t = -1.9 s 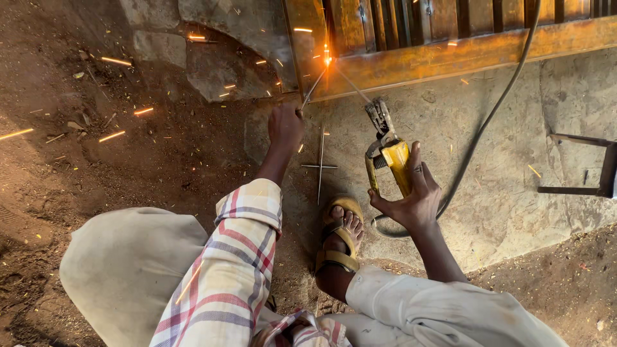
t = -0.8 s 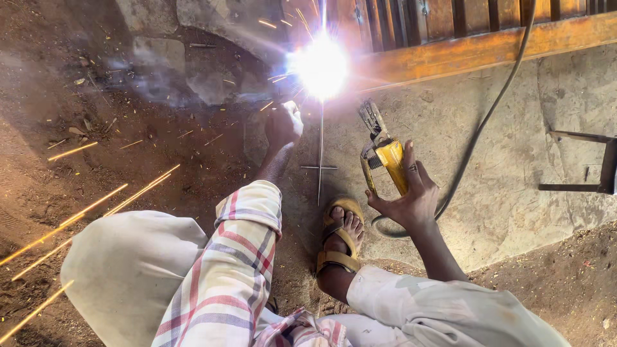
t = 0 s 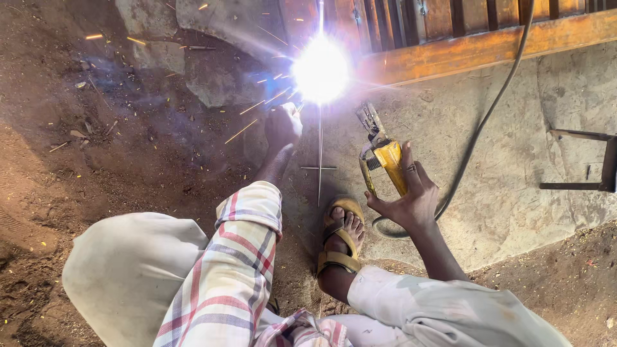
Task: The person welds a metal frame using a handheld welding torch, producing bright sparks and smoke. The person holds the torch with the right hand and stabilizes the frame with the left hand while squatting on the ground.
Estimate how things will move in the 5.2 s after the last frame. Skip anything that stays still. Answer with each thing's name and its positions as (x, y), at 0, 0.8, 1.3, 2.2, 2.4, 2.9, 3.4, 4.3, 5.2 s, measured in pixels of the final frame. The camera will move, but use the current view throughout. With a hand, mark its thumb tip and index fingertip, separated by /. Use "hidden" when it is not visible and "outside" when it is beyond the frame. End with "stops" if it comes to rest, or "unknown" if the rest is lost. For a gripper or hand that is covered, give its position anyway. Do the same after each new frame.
thin metal filler rod: hidden (298, 103) (307, 91) (311, 88) (311, 88) (311, 89) hidden hidden (306, 85)

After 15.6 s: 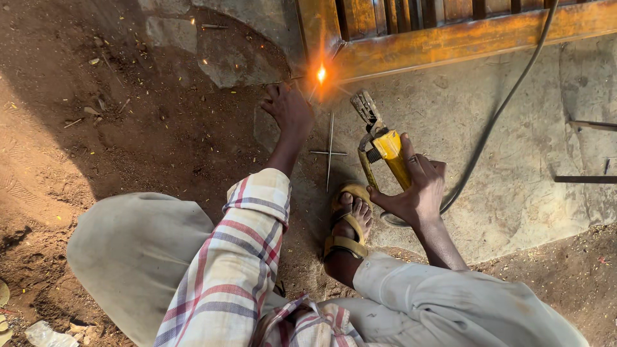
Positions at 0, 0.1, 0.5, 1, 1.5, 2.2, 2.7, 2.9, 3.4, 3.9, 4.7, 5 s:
yellow welding electrode holder: (385, 145) (383, 144) (385, 145) (375, 162) (375, 161) (387, 159) (386, 160) (389, 162) (385, 161) stops
thin metal filler rod: (313, 91) (313, 90) (311, 93) (294, 84) (273, 73) (263, 77) (265, 83) (265, 82) (265, 82) (263, 83) (258, 80) (256, 79)
left hand: (305, 104)/(293, 93) (305, 105)/(293, 95) (300, 109)/(296, 107) unknown
right hand: (373, 190)/(407, 134) (373, 191)/(406, 134) (372, 190)/(409, 136) (362, 200)/(396, 151) (364, 199)/(400, 152) (370, 198)/(410, 153) (367, 198)/(409, 154) (371, 199)/(412, 155) (369, 198)/(406, 154) (367, 199)/(401, 164) (369, 196)/(405, 152) (369, 199)/(402, 154)

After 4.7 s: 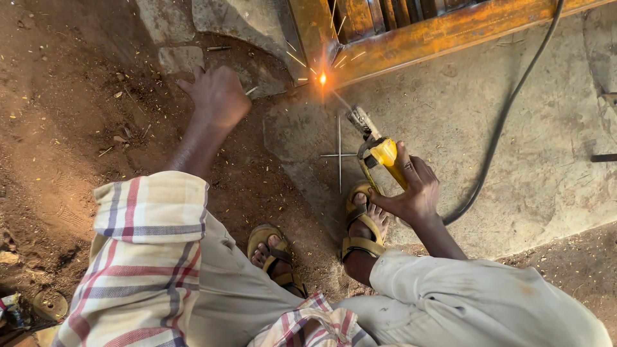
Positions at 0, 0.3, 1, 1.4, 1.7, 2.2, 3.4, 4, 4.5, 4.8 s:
thin metal filler rod: (251, 91) (248, 89) (246, 90) (247, 93) (248, 95) (250, 95) hidden hidden (279, 84) (270, 81)
left hand: (233, 98)/(227, 92) (229, 105)/(229, 105) (232, 97)/(225, 91) (228, 103)/(227, 103) (233, 103)/(228, 99) (232, 99)/(228, 95) (291, 103)/(288, 101) (287, 104)/(280, 98) (273, 95)/(263, 90) (260, 85)/(252, 79)

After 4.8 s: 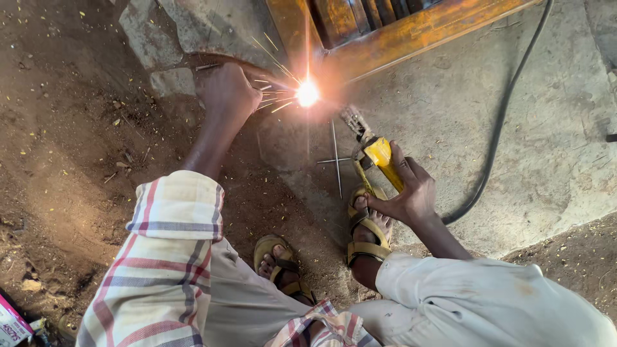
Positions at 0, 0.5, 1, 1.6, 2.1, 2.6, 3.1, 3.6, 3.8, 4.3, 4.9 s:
yellow welding electrode holder: (376, 151) (422, 134) (436, 135) (451, 135) (436, 130) (417, 122) (405, 119) (388, 120) (390, 120) (392, 117) (385, 117)
thin metal filler rod: (265, 88) (276, 102) (280, 125) (282, 129) hidden hidden hidden hidden hidden hidden hidden
long thin metal filler rod: (336, 159) (336, 159) (336, 159) (342, 150) (312, 85) (321, 89) stops
left hand: (253, 93)/(245, 88) (267, 103)/(261, 105) (265, 117)/(256, 108) (337, 182)/(334, 182) (297, 123)/(296, 119) (287, 127)/(293, 125) (287, 129)/(295, 126) (289, 126)/(297, 126) (290, 125)/(297, 125) stops
right hand: (368, 193)/(395, 139) (398, 172)/(443, 130) (410, 173)/(456, 130) (421, 170)/(465, 127) (410, 170)/(456, 131) (396, 166)/(441, 118) (387, 162)/(428, 115) (374, 162)/(411, 113) stops

